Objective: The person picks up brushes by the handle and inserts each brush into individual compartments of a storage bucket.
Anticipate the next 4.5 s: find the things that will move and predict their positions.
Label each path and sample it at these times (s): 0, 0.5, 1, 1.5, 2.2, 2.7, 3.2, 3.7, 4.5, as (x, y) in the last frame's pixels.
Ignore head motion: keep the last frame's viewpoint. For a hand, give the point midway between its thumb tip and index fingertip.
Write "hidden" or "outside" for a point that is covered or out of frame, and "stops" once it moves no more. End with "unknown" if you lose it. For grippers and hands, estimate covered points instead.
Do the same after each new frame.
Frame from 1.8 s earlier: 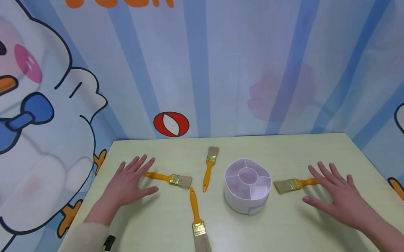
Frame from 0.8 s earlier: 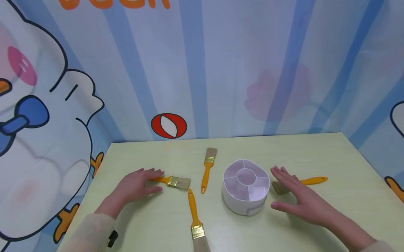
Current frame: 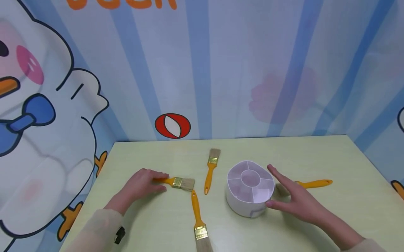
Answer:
paintbrush with orange handle: (171, 181) (173, 182) (173, 181) (171, 178) (185, 162) (204, 148) (222, 138) (234, 136) (238, 144)
left hand: (170, 178) (171, 178) (172, 179) (170, 177) (184, 161) (202, 147) (219, 137) (230, 136) (234, 144)

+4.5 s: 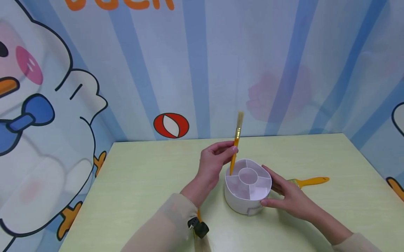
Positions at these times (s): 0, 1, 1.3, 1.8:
paintbrush with orange handle: (236, 143) (240, 155) (242, 156) (245, 161)
left hand: (232, 143) (235, 155) (238, 156) (241, 161)

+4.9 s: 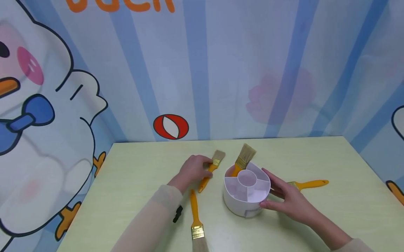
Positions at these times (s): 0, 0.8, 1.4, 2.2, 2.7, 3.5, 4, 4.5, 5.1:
paintbrush with orange handle: (212, 169) (209, 168) (208, 167) (209, 168) (207, 158) (218, 144) (234, 139) (250, 142) (252, 148)
left hand: (212, 165) (208, 165) (205, 166) (207, 164) (205, 157) (215, 145) (230, 140) (245, 143) (247, 149)

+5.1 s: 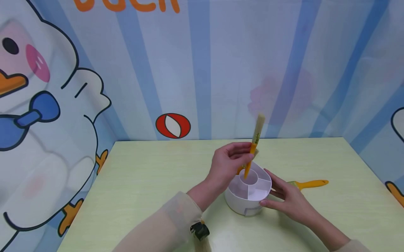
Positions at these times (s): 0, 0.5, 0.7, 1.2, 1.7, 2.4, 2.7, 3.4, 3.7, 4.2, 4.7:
paintbrush with orange handle: (254, 147) (254, 157) (254, 160) (254, 163) (255, 166) (252, 176) stops
paintbrush with orange handle: (202, 235) (202, 235) (202, 235) (202, 235) (202, 235) (202, 235) (202, 235) (202, 235) (202, 235) (198, 212) (201, 206)
left hand: (248, 148) (249, 157) (249, 159) (250, 162) (250, 166) (245, 163) (234, 162) (205, 183) (198, 194) (199, 206) (199, 200)

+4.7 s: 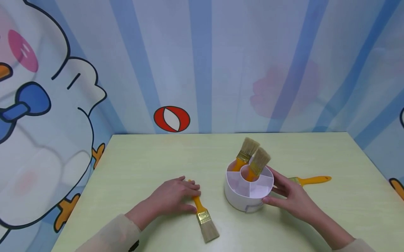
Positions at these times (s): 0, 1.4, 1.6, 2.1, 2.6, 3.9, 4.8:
paintbrush with orange handle: (201, 209) (201, 196) (202, 195) (200, 193) (200, 193) (200, 193) (199, 170)
left hand: (198, 196) (199, 190) (200, 191) (199, 190) (200, 183) (198, 189) (198, 168)

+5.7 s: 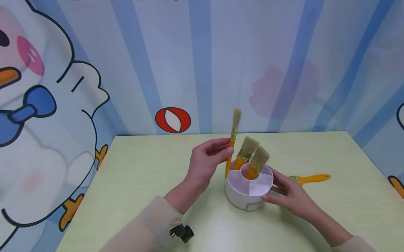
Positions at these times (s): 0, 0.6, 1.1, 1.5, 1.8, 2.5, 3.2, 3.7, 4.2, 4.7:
paintbrush with orange handle: (232, 143) (239, 157) (237, 163) (235, 166) (235, 167) (238, 177) stops
left hand: (229, 144) (236, 155) (235, 161) (234, 162) (232, 164) (231, 169) (223, 171) (232, 178) (233, 175) (232, 173)
right hand: (257, 176) (257, 176) (257, 176) (258, 176) (257, 176) (258, 176) (258, 176) (259, 176) (265, 178) (276, 174)

